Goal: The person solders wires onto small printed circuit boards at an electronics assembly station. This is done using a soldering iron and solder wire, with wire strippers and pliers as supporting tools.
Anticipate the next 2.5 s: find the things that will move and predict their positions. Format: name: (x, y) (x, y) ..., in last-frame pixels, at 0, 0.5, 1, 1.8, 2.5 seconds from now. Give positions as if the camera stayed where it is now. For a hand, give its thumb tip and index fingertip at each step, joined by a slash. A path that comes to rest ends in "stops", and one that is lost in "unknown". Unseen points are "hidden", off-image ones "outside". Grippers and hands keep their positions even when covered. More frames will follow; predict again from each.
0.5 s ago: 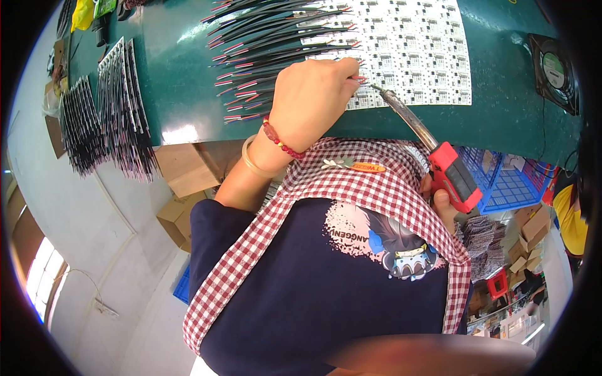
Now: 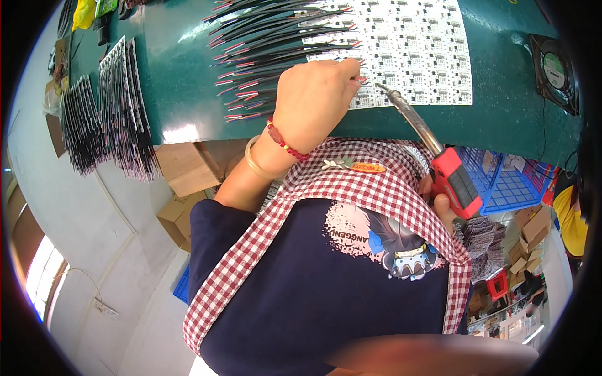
black cable with red and white leads: (275, 86) (277, 83) (276, 81) (288, 78) (288, 78)
right hand: (434, 199)/(426, 184) (432, 193)/(426, 180) (449, 200)/(431, 179) (440, 192)/(428, 177) (446, 197)/(430, 179)

